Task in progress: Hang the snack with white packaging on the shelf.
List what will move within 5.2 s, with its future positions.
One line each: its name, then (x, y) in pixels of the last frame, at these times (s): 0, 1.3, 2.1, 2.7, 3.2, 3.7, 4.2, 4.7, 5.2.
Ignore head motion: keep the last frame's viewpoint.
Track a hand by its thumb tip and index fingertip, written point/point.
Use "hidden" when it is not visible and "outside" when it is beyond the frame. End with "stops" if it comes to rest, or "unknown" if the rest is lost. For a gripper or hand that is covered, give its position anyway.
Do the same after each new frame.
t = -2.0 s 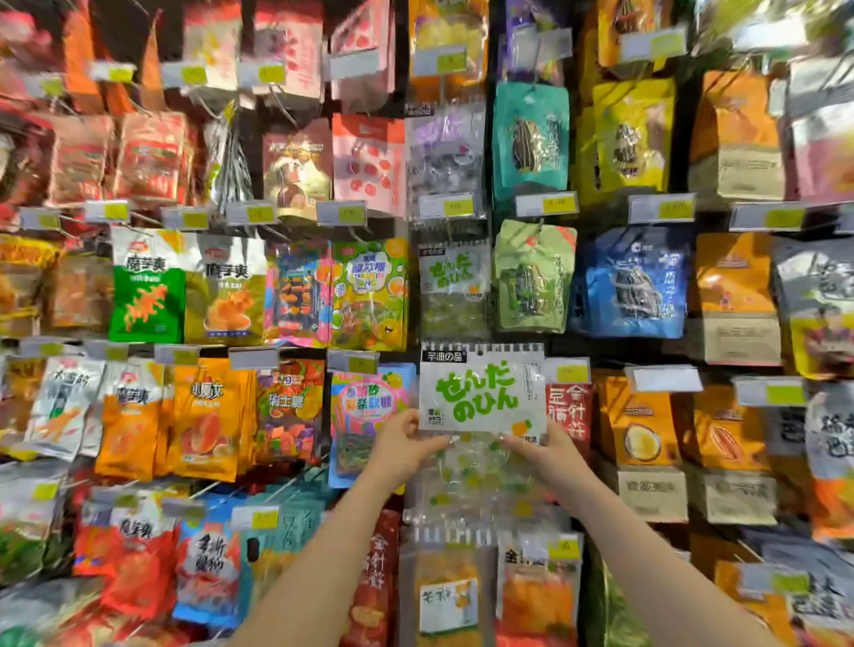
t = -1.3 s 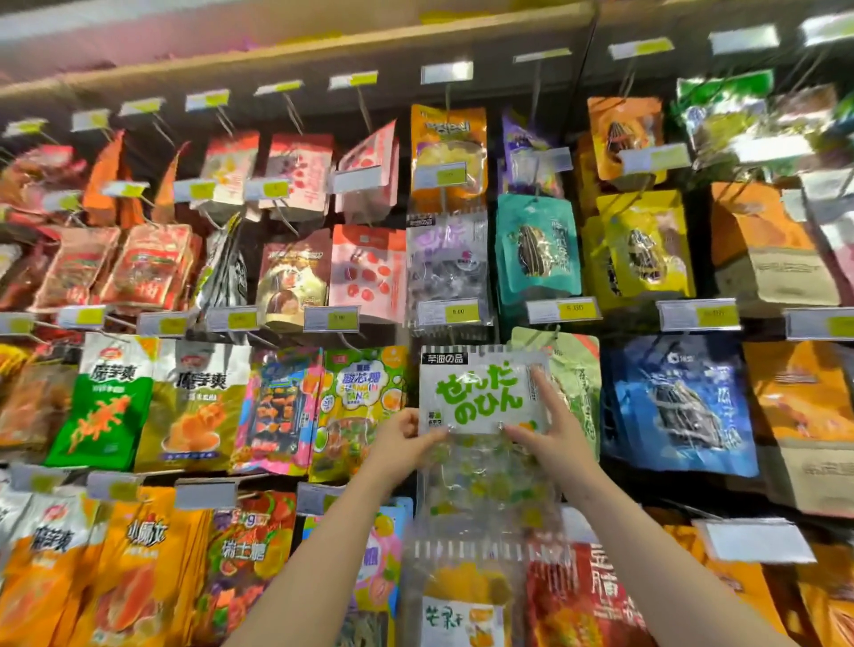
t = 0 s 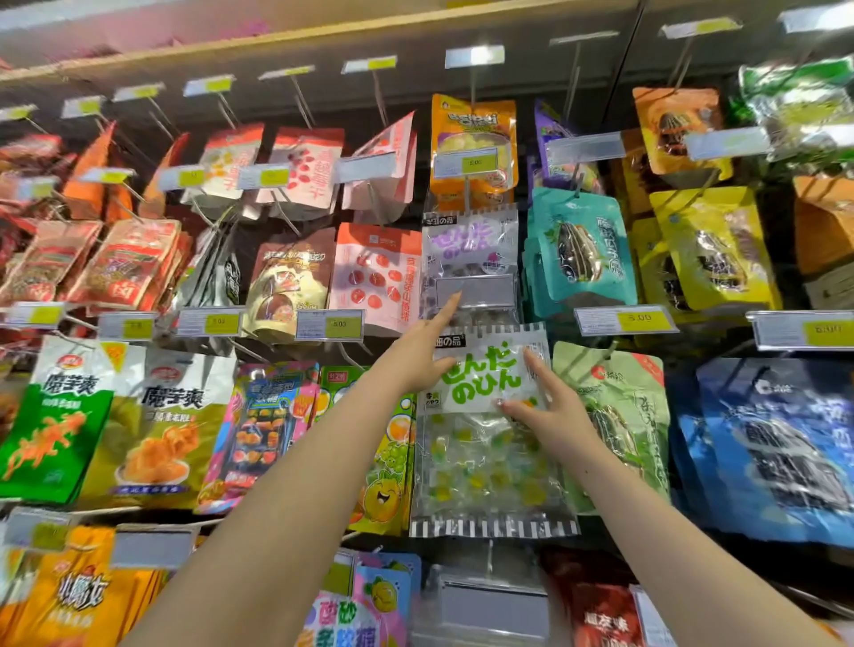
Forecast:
white and clear snack bag with green lettering: (488, 430) (481, 436) (478, 458) stops
white and yellow price tag holder: (475, 292) (474, 318) stops
left hand: (457, 361)/(460, 290) (464, 482)/(460, 425) (448, 491)/(438, 451) unknown
right hand: (494, 401)/(522, 342) (501, 481)/(509, 420) (479, 497)/(489, 447) unknown

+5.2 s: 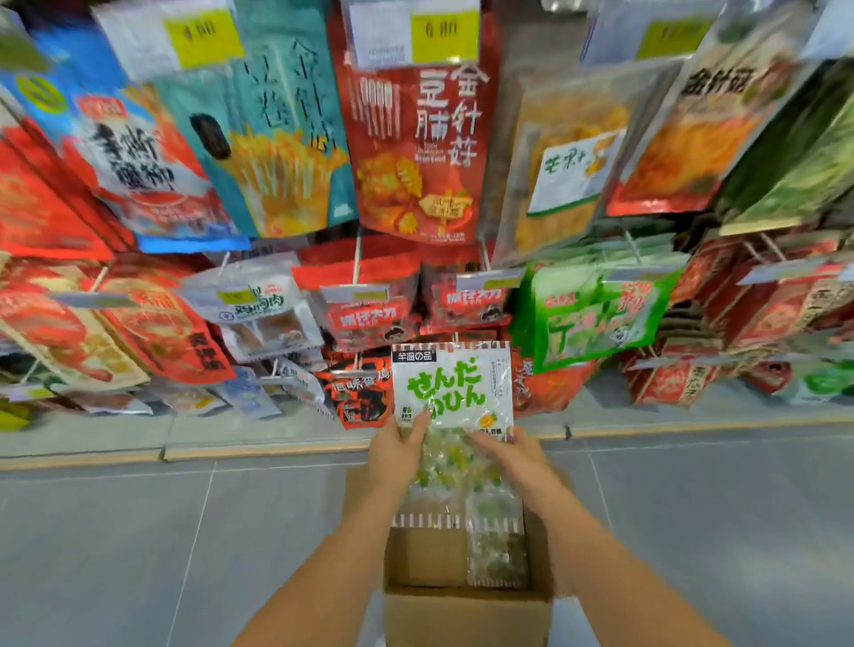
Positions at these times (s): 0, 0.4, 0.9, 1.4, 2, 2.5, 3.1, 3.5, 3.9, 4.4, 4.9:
white and clear snack bag with green lettering: (451, 435) (529, 249) outside hidden hidden hidden hidden hidden hidden hidden outside
left hand: (426, 408)/(416, 438) (497, 200)/(469, 248) unknown
right hand: (465, 432)/(477, 426) (592, 236)/(622, 243) unknown

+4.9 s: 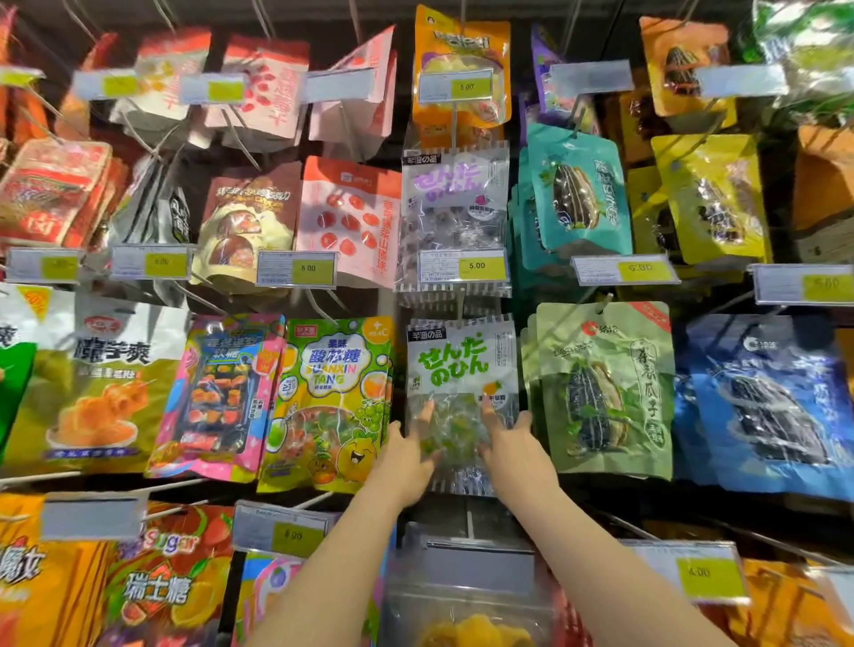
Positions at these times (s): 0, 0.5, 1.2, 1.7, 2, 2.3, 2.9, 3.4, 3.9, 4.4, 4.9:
white and clear snack bag with green lettering: (462, 403) (475, 426) (475, 426) (475, 426) (475, 426) (475, 426) (475, 426) (475, 426) (475, 426) (475, 426) hidden
white and clear snack bag with green lettering: hidden hidden hidden hidden hidden hidden hidden hidden hidden outside (496, 501)
left hand: (434, 453)/(432, 397) (447, 491)/(429, 433) unknown
right hand: (489, 449)/(483, 394) (480, 502)/(491, 448) unknown

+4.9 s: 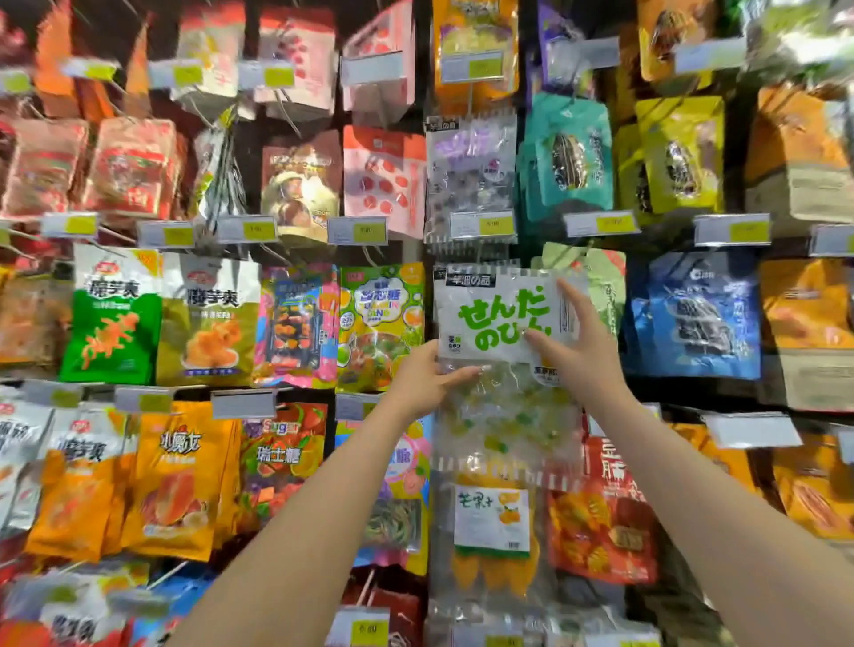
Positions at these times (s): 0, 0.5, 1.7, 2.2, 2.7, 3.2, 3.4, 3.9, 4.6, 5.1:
white and clear snack bag with green lettering: (508, 374) (518, 347) (492, 312) (491, 312) (497, 311) (498, 314) (497, 314) (497, 315) (494, 323) (482, 323)
white and yellow price tag holder: (482, 224) (482, 224) (482, 206) (483, 205) (484, 220) (483, 202) (483, 202) (485, 202) (484, 201) (483, 226)
left hand: (472, 372)/(464, 364) (456, 261)/(457, 238) (472, 257)/(466, 207) (471, 254)/(470, 212) (470, 259)/(465, 241) (477, 245)/(472, 204) (473, 253)/(476, 207) (475, 255)/(475, 237) (474, 261)/(478, 240) (482, 355)/(463, 309)
right hand: (526, 326)/(558, 278) (527, 303)/(551, 264) (496, 267)/(518, 234) (495, 269)/(516, 235) (495, 267)/(514, 232) (501, 267)/(521, 233) (497, 267)/(517, 231) (500, 269)/(520, 235) (497, 275)/(511, 244) (495, 338)/(504, 286)

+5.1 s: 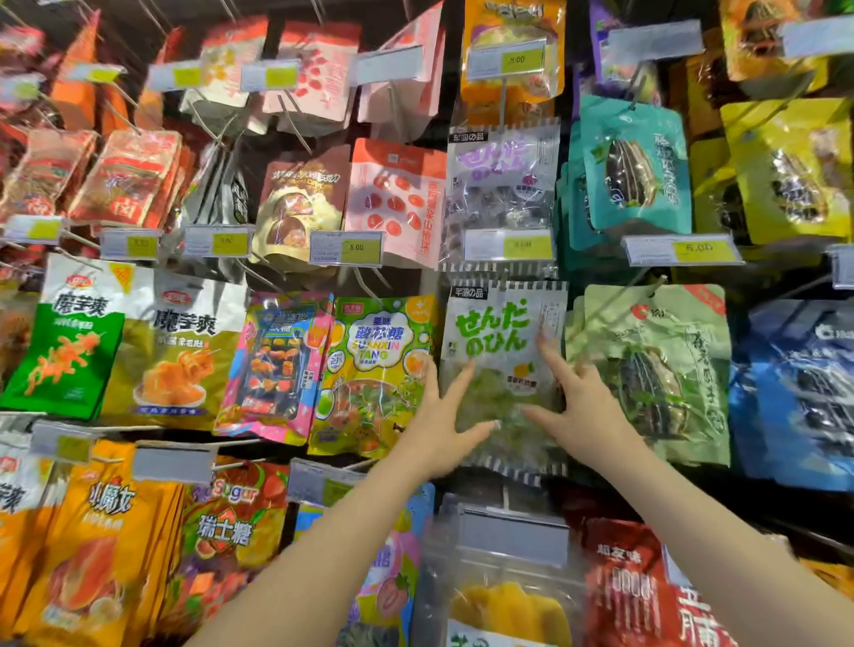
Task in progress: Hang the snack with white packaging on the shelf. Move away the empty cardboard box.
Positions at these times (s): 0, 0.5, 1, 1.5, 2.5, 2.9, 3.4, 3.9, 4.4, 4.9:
white and clear snack bag with green lettering: (503, 378) (505, 376) (498, 383) (493, 380) (493, 380) (498, 381) (484, 381) (484, 381) hidden hidden
green and yellow candy bag: (372, 376) (372, 376) (372, 376) (344, 370) (368, 378) (380, 376) (362, 375) (362, 375) hidden hidden
left hand: (498, 423)/(477, 357) (504, 420)/(479, 364) (465, 367)/(448, 320) (345, 412)/(370, 373) (382, 408)/(386, 355) (399, 430)/(413, 372) (363, 381)/(371, 358) outside unknown
right hand: (518, 401)/(534, 329) (519, 416)/(537, 349) (502, 393)/(510, 340) (381, 421)/(368, 366) (402, 433)/(404, 368) (446, 427)/(443, 358) (440, 414)/(445, 374) outside unknown

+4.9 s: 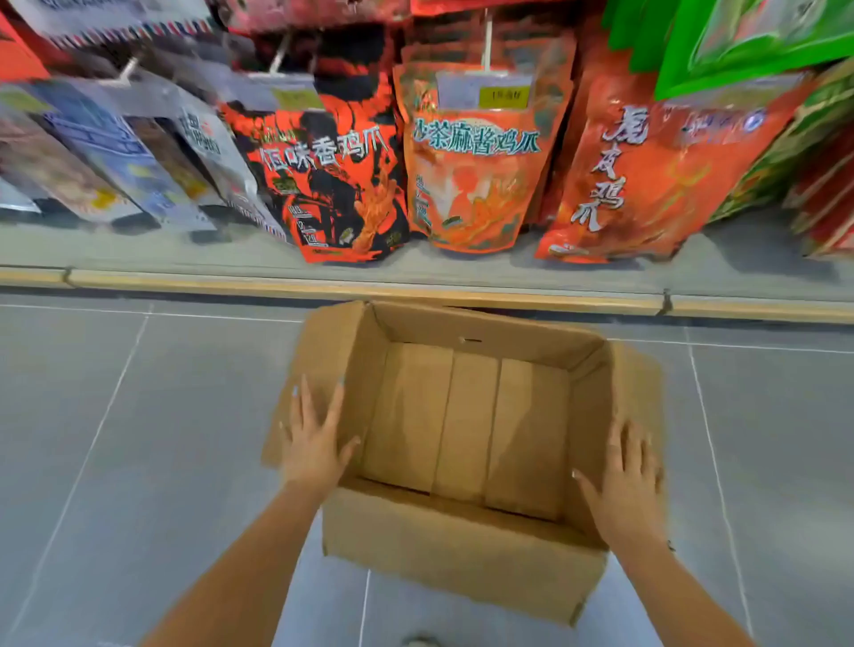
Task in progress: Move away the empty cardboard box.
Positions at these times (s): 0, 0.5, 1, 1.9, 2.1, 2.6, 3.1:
open brown cardboard box: (470, 451) (422, 507) outside hidden hidden hidden hidden
left hand: (353, 436)/(332, 383) (251, 500)/(248, 447) outside unknown
right hand: (577, 459)/(622, 421) (607, 503)/(594, 410) outside/(152, 489) unknown

